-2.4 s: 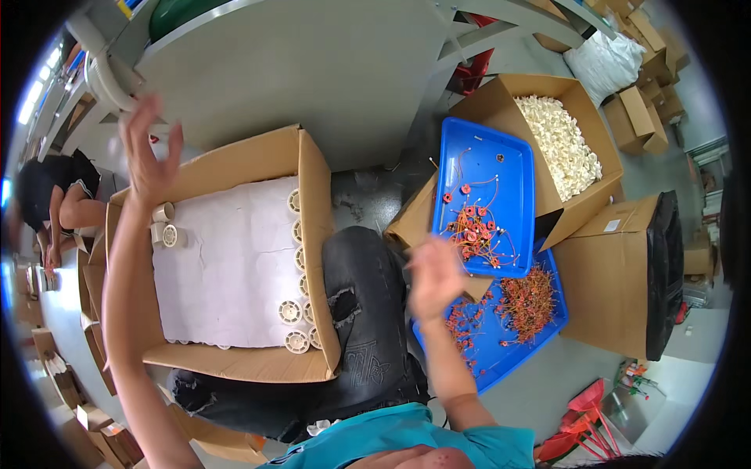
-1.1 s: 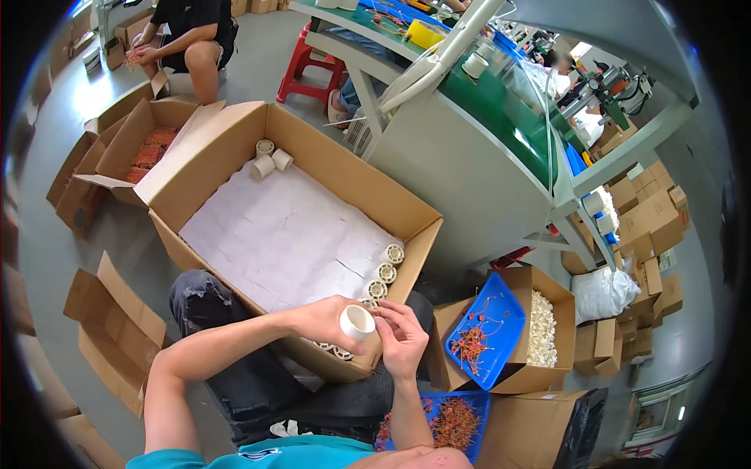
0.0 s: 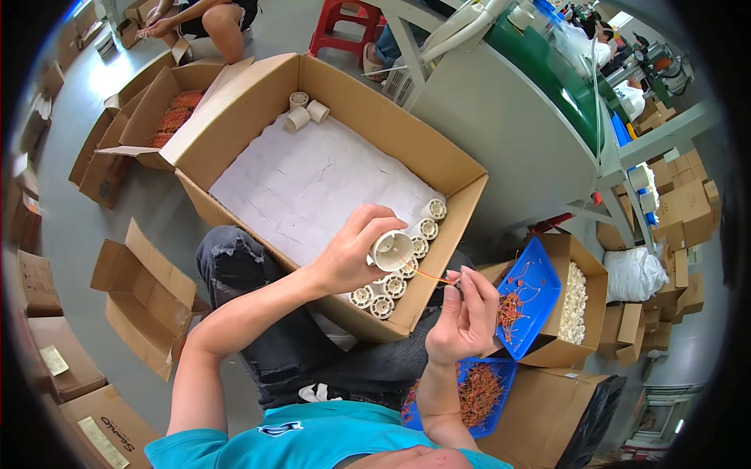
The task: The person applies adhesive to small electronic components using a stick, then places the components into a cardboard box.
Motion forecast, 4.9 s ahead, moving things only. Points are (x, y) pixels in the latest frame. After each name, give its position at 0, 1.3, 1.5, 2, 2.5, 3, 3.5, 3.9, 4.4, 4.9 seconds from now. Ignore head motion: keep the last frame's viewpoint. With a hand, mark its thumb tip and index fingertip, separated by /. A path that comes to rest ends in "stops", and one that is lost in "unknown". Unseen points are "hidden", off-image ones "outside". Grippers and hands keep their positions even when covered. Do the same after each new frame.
white cylindrical lamp socket: (392, 250) (390, 262) (391, 264) (386, 266) (390, 271) (389, 269) (382, 267) (402, 62) (507, 19) (522, 30)
orange wire with small component: (432, 277) (407, 277) (403, 281) (409, 282) (404, 281) (401, 280) (400, 277) hidden hidden hidden
left hand: (397, 264)/(405, 226) (393, 270)/(402, 246) (389, 269)/(398, 246) (395, 274)/(400, 252) (381, 274)/(397, 255) (374, 274)/(393, 251) (377, 273)/(391, 247) (429, 108)/(415, 80) (521, 37)/(512, 3) (514, 47)/(521, 24)
right hand: (451, 287)/(462, 274) (389, 266)/(390, 252) (383, 265)/(386, 252) (388, 269)/(387, 254) (383, 272)/(381, 259) (377, 268)/(380, 258) (380, 266)/(380, 255) (620, 273)/(665, 201) (643, 266)/(652, 228) (611, 361)/(637, 326)

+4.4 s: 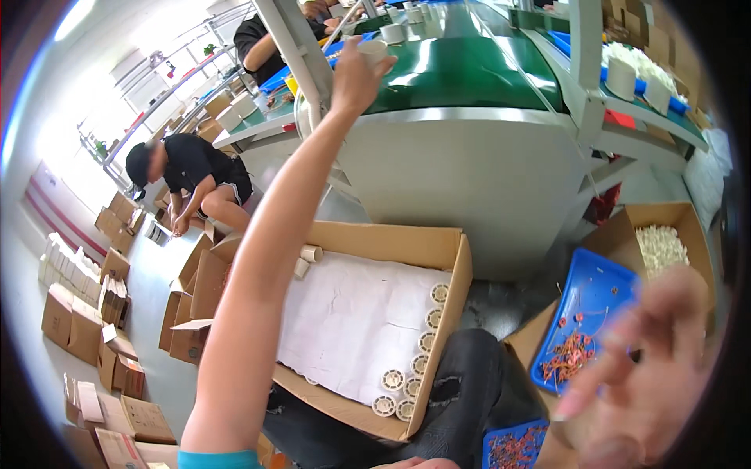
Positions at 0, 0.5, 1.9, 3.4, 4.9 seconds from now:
white cylindrical lamp socket: (299, 269) (299, 269) (330, 295) (375, 403) (392, 383)
orange wire with small component: hidden hidden (607, 341) (420, 388) (372, 391)
left hand: (389, 59)/(354, 37) (384, 79)/(363, 55) (303, 280)/(336, 268) (364, 441)/(380, 412) (393, 395)/(385, 373)

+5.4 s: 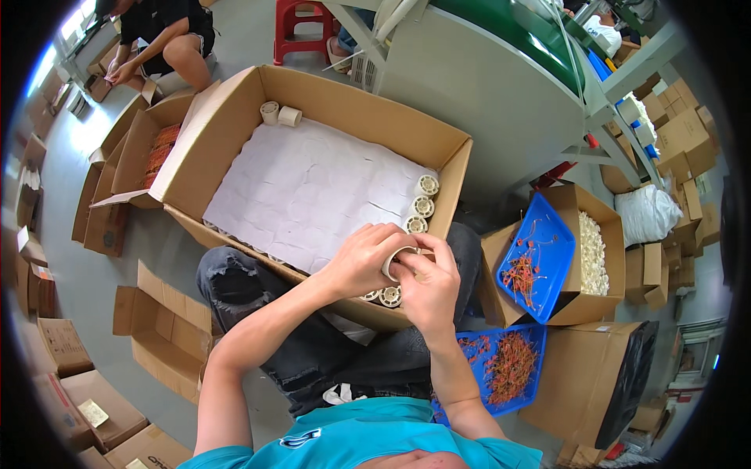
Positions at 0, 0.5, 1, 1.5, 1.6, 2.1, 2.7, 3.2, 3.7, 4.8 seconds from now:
white cylindrical lamp socket: (399, 264) (392, 264) (393, 261) (391, 264) (391, 264) (391, 268) (436, 209) outside stops
white cylindrical lamp socket: (290, 116) (290, 116) (290, 116) (290, 116) (290, 116) (290, 116) (290, 116) hidden hidden (364, 160)
left hand: (398, 271)/(412, 246) (396, 277)/(407, 250) (393, 270)/(406, 243) (393, 276)/(403, 251) (394, 275)/(404, 250) (386, 276)/(402, 253) (430, 223)/(443, 181) outside (455, 61)/(466, 51) (365, 177)/(374, 133)
right hand: (394, 265)/(397, 250) (394, 266)/(391, 254) (392, 262)/(392, 246) (390, 267)/(388, 253) (391, 266)/(389, 253) (387, 268)/(388, 256) (437, 255)/(447, 237) (431, 263)/(452, 245) (442, 260)/(460, 244) (526, 275)/(538, 270)

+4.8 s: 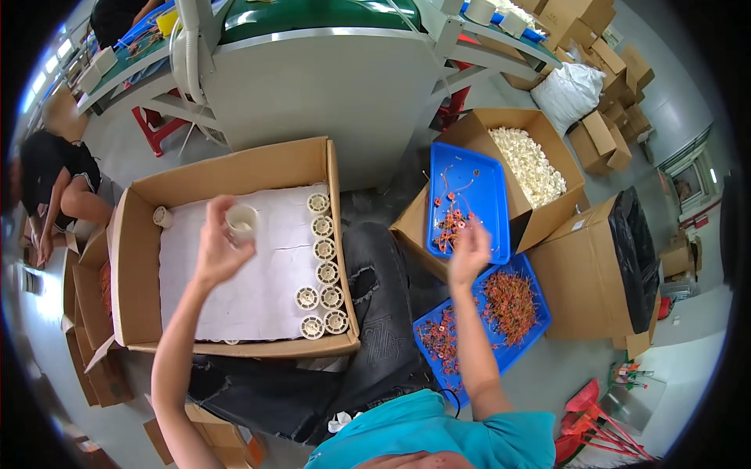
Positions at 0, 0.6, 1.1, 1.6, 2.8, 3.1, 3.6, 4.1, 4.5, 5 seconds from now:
white cylindrical lamp socket: (241, 223) (277, 287) (318, 316) (300, 326) (286, 289) (288, 289) (297, 295) (305, 298) (303, 299) (298, 298)
orange wire with small component: hidden (476, 212) (348, 279) (340, 278) (300, 295) (298, 298) (311, 301) (318, 302) hidden hidden
left hand: (246, 240)/(229, 198) (309, 294)/(299, 272) (342, 332)/(331, 295) (326, 348)/(323, 321) (303, 295)/(280, 272) (304, 296)/(282, 274) (301, 297)/(290, 278) (308, 301)/(300, 280) stops
right hand: (459, 230)/(470, 218) (481, 206)/(485, 206) (356, 276)/(352, 268) (353, 278)/(349, 262) (330, 295)/(324, 289) (320, 296)/(312, 291) (293, 301)/(285, 290) (298, 304)/(294, 289) (296, 304)/(287, 293) (295, 301)/(288, 289)

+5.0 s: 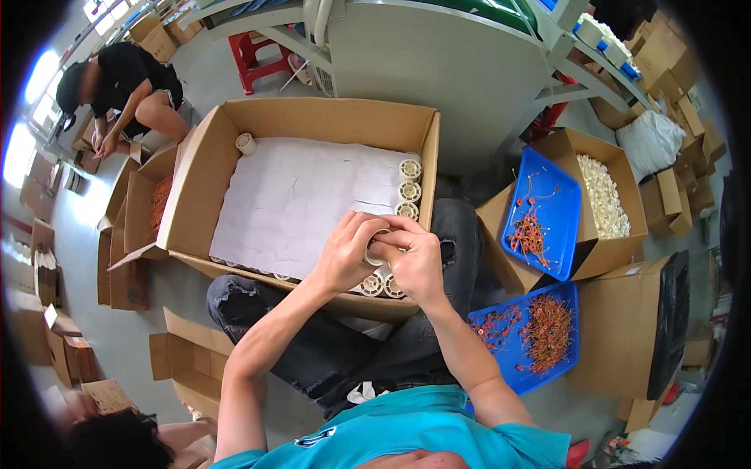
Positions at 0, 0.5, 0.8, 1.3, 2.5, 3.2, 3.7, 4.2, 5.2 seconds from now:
white cylindrical lamp socket: (377, 246) (386, 250) (389, 246) (388, 239) (296, 47) outside stops
white cylindrical lamp socket: (245, 143) (245, 143) (245, 143) (245, 143) hidden (249, 143) (284, 145) (388, 231) (356, 236)
orange wire with small component: hidden hidden hidden hidden hidden (552, 232) (594, 241) (455, 230) (456, 213)
left hand: (380, 252)/(387, 225) (380, 261)/(387, 235) (373, 255)/(386, 229) (378, 248)/(384, 223) (319, 87)/(315, 65) (255, 154)/(252, 146) (289, 147)/(284, 140) (410, 249)/(405, 221) (389, 249)/(369, 214)
right hand: (375, 246)/(372, 233) (375, 253)/(371, 241) (376, 249)/(374, 237) (376, 243)/(374, 229) (543, 232)/(550, 224) (551, 237)/(556, 230) (599, 237)/(609, 226) (470, 229)/(472, 211) (473, 223)/(476, 210)

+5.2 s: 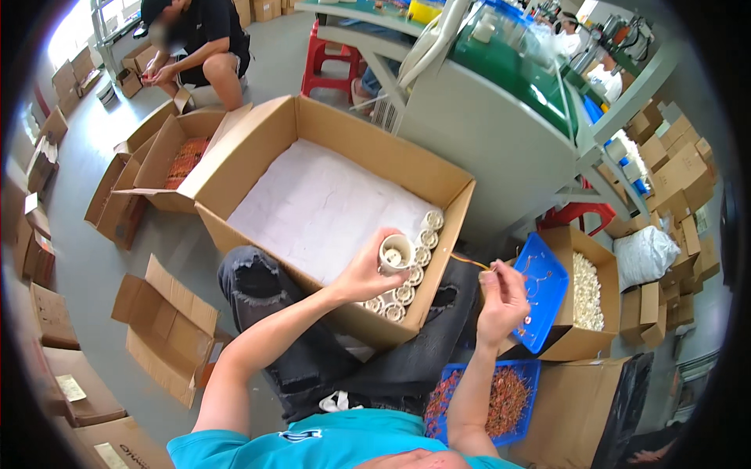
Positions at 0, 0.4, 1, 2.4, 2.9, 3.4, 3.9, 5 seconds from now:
white cylindrical lamp socket: (395, 253) (395, 268) (400, 279) (395, 282) (392, 287) (390, 281) (453, 86) hidden
orange wire with small component: (473, 263) (419, 282) (409, 280) (415, 292) (416, 295) hidden hidden hidden
left hand: (410, 276)/(402, 242) (404, 280)/(403, 252) (405, 286)/(407, 261) (400, 290)/(407, 268) (397, 294)/(407, 272) (399, 293)/(405, 264) (462, 110)/(455, 74) (408, 232)/(428, 216)
right hand: (484, 274)/(489, 264) (435, 290)/(444, 280) (412, 287)/(420, 275) (395, 284)/(395, 271) (394, 288)/(394, 275) (400, 287)/(401, 273) (437, 299)/(454, 281) (438, 297)/(452, 281)

